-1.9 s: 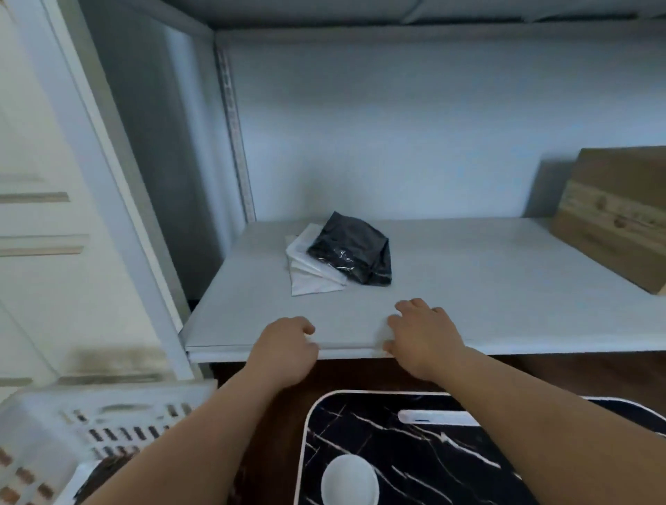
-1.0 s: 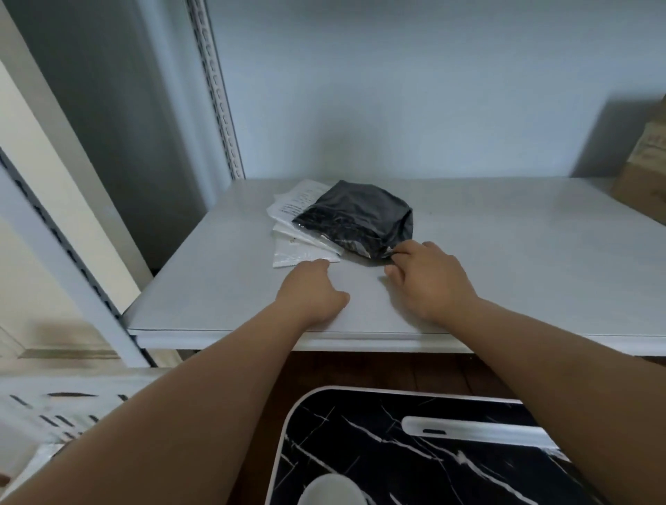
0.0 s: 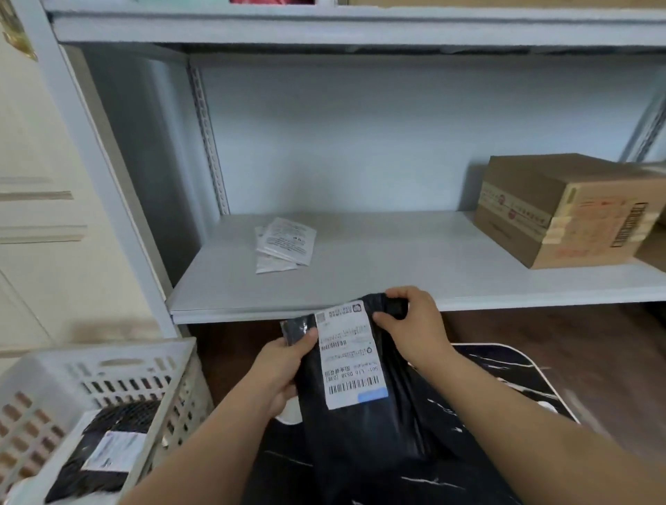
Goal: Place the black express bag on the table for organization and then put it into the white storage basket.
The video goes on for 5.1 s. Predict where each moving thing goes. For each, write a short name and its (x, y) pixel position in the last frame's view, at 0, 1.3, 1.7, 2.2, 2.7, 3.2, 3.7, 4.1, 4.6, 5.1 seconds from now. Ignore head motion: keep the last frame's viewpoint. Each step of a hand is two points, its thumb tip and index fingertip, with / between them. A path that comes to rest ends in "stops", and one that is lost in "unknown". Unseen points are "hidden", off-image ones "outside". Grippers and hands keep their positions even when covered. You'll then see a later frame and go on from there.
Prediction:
black express bag: (359, 390) (361, 434) (360, 426) (359, 429) (359, 436) (365, 432) (365, 429) (366, 431) (365, 434) (356, 446)
left hand: (319, 333)/(323, 339) (337, 403)/(327, 372) (357, 425)/(352, 403) (357, 427)/(353, 406) (356, 432)/(351, 422) (360, 411)/(358, 380) (361, 411)/(355, 382) (358, 415)/(354, 385) (358, 415)/(354, 386) (313, 421)/(304, 421)
right hand: (371, 313)/(383, 292) (374, 407)/(383, 404) (367, 430)/(375, 404) (367, 428)/(374, 410) (365, 430)/(374, 415) (378, 408)/(378, 378) (374, 407)/(377, 384) (380, 409)/(375, 382) (377, 408)/(381, 377) (381, 441)/(390, 433)

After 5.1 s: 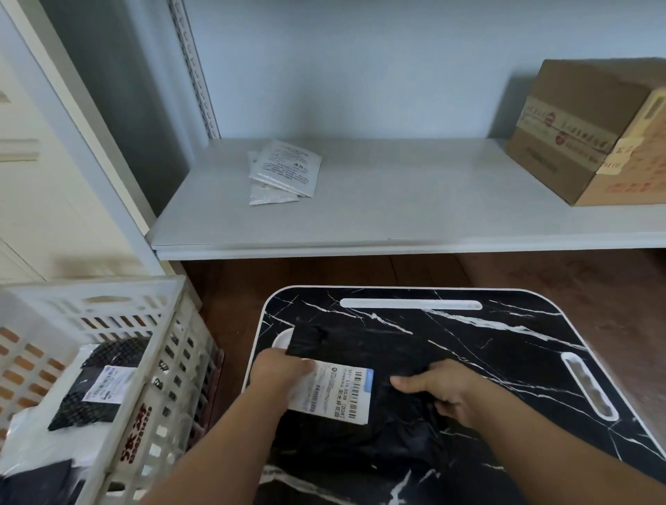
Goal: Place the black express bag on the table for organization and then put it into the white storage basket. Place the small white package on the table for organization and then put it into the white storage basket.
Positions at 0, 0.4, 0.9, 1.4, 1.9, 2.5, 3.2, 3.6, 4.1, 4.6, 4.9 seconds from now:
black express bag: (362, 398) (323, 329) (275, 290) (145, 286) (63, 380) (91, 389) (109, 397) (82, 394) (88, 376) stops
long white package: (267, 193) (267, 193) (267, 193) (267, 193) (267, 193) (267, 193) (267, 193) (267, 193) (267, 193) (267, 193) (275, 180)
left hand: (313, 365)/(304, 365) (269, 340)/(269, 323) (159, 313)/(164, 319) outside (18, 414)/(24, 409) (75, 409)/(73, 414) (133, 401)/(109, 379) (86, 373)/(74, 366) (165, 204)/(171, 217) (271, 166)/(233, 170) (279, 164)/(261, 176)
right hand: (390, 390)/(400, 381) (362, 311)/(367, 304) (303, 240)/(310, 243) (134, 241)/(139, 239) (77, 338)/(85, 340) (93, 403)/(97, 390) (101, 388)/(107, 377) (73, 357)/(73, 346) (269, 214)/(279, 202) (306, 216)/(317, 198) (308, 223)/(311, 172)

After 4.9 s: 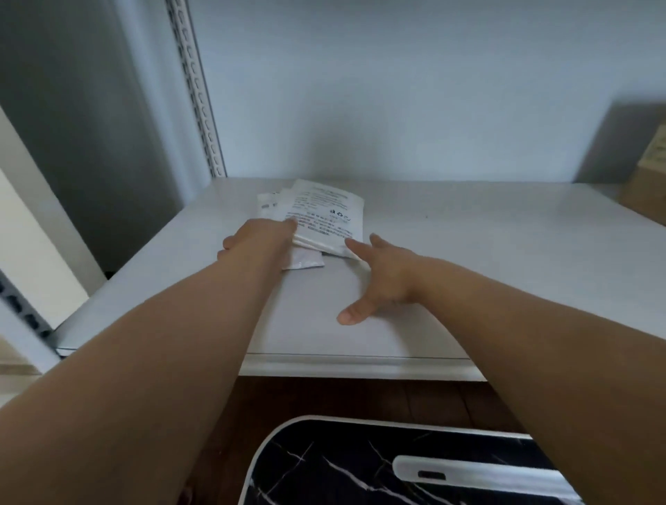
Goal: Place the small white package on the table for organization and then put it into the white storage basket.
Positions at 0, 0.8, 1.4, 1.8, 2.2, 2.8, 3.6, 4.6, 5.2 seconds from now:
small white package with printed text: (327, 217) (400, 393) outside outside outside outside outside outside outside
long white package: (291, 242) (302, 408) outside outside stops
left hand: (299, 220)/(272, 235) (332, 481)/outside outside outside outside outside outside outside outside
right hand: (341, 321)/(346, 234) (432, 454)/(482, 363) outside outside outside outside outside outside unknown

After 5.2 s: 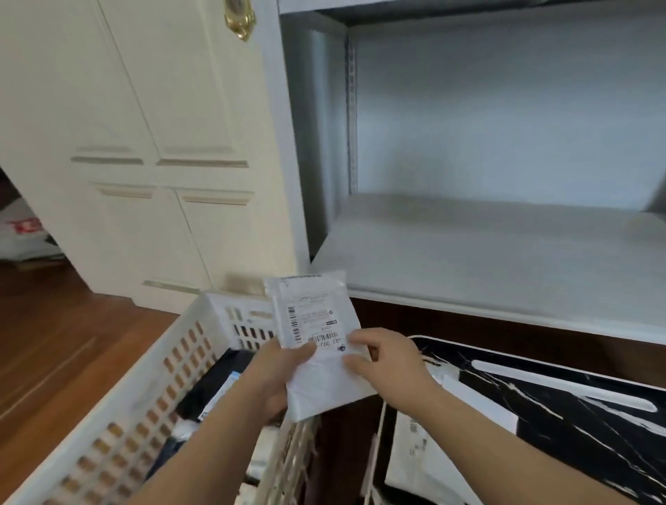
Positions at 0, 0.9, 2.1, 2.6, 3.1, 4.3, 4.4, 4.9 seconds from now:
small white package with printed text: (319, 344) (259, 410) (269, 397) (267, 391) stops
small white package marked 7397: (477, 416) (477, 416) (477, 416) (455, 443) (502, 448) (527, 468) (530, 467) (516, 469)
long white package: (418, 443) (418, 443) (418, 443) (418, 443) (418, 443) (418, 443) (418, 443) (416, 427)
left hand: (317, 349)/(322, 332) (234, 406)/(238, 398) (265, 369)/(259, 352) (391, 368)/(389, 362) (473, 382)/(502, 422) (527, 450)/(519, 422) (500, 410)/(501, 384) (443, 429)/(432, 397)
right hand: (342, 354)/(343, 331) (267, 366)/(271, 368) (259, 357)/(264, 341) (457, 383)/(479, 378) (502, 414)/(501, 404) (533, 452)/(527, 438) (543, 446)/(538, 418) (483, 444)/(486, 425)

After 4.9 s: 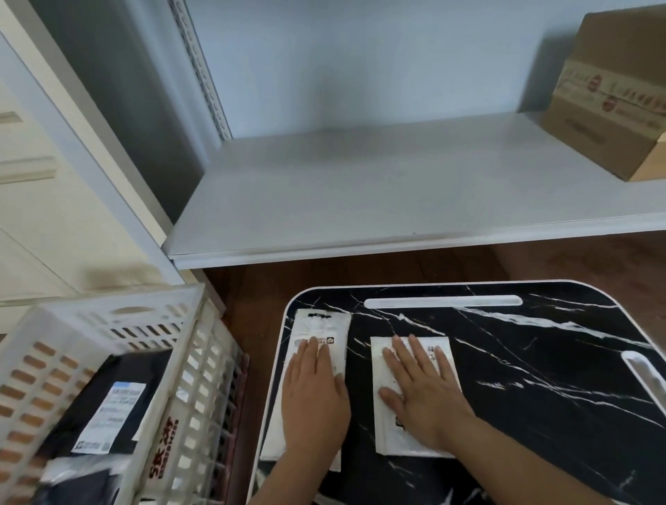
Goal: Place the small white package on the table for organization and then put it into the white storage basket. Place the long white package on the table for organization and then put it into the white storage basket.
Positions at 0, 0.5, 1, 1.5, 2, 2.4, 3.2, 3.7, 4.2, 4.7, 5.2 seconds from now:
small white package marked 7397: (414, 396) (428, 394) (241, 326) (92, 497) outside outside hidden hidden hidden hidden hidden
long white package: (310, 387) (304, 372) (304, 372) (304, 372) (304, 372) (304, 372) (301, 389) (369, 399) (378, 390) (377, 391) (377, 385)
left hand: (339, 380)/(327, 349) (393, 386)/(384, 367) (221, 341)/(220, 337) outside outside outside (209, 337)/(205, 319) (325, 360)/(315, 360) (381, 367)/(368, 326) (381, 368)/(369, 349) (374, 340)/(367, 314)
right hand: (379, 383)/(389, 359) (437, 368)/(444, 367) (285, 293)/(284, 306) (102, 421)/(117, 410) (134, 420)/(145, 420) (121, 417)/(138, 413) (290, 330)/(304, 308) (356, 362)/(356, 336) (378, 359)/(378, 343) (368, 369)/(377, 347) (371, 343)/(365, 308)

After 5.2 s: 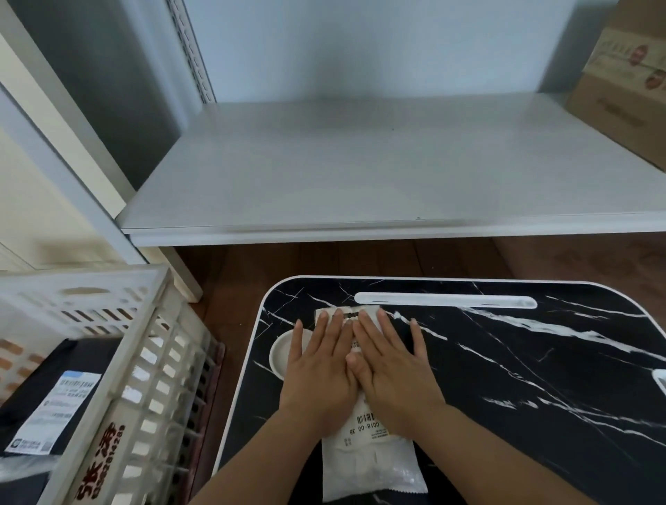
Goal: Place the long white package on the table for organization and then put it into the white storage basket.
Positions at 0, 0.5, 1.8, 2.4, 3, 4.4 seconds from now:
long white package: (362, 404) (355, 402) (58, 301) outside outside outside
left hand: (361, 352)/(354, 318) (349, 395)/(341, 375) (84, 299)/(97, 280) outside (39, 491)/(52, 468) (82, 449)/(84, 459)
right hand: (357, 357)/(353, 311) (366, 405)/(369, 372) (91, 360)/(93, 331) outside/(27, 325) (66, 442)/(67, 434) (73, 399)/(87, 368)

